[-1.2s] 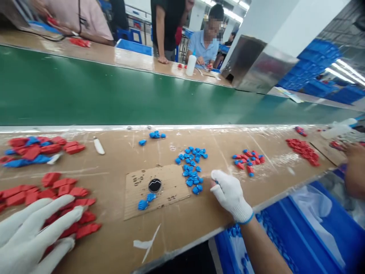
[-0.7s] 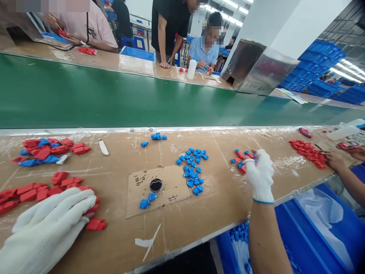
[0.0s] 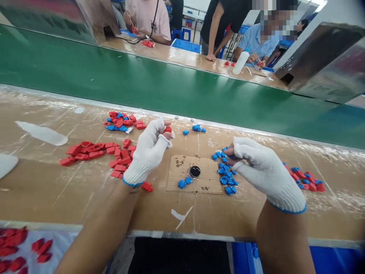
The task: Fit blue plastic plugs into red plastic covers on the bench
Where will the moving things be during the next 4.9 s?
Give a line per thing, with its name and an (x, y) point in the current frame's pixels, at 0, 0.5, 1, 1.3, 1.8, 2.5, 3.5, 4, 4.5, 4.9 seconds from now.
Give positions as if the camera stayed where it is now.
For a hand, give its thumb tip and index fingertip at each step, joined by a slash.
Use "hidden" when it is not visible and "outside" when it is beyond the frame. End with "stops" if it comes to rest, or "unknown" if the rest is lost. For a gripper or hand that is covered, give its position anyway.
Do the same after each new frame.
red plastic cover: (168, 130) (160, 127) (161, 127) (163, 128) (167, 137) (187, 154) (196, 162) (211, 178) hidden hidden
blue plastic plug: (224, 155) (200, 168) (195, 171) (199, 166) (211, 157) (214, 158) (205, 163) (219, 178) (256, 178) (269, 178)
left hand: (170, 131)/(170, 125) (164, 127)/(163, 126) (167, 128)/(164, 128) (168, 129)/(164, 129) (176, 142)/(167, 136) (192, 158)/(183, 149) (197, 167)/(196, 164) (218, 178)/(195, 174) (137, 162)/(149, 154) (147, 156)/(152, 154)
right hand: (234, 159)/(233, 163) (204, 166)/(202, 173) (200, 169)/(202, 176) (203, 164)/(204, 171) (211, 158)/(209, 157) (215, 161)/(215, 155) (201, 163)/(206, 172) (220, 184)/(201, 167) unknown

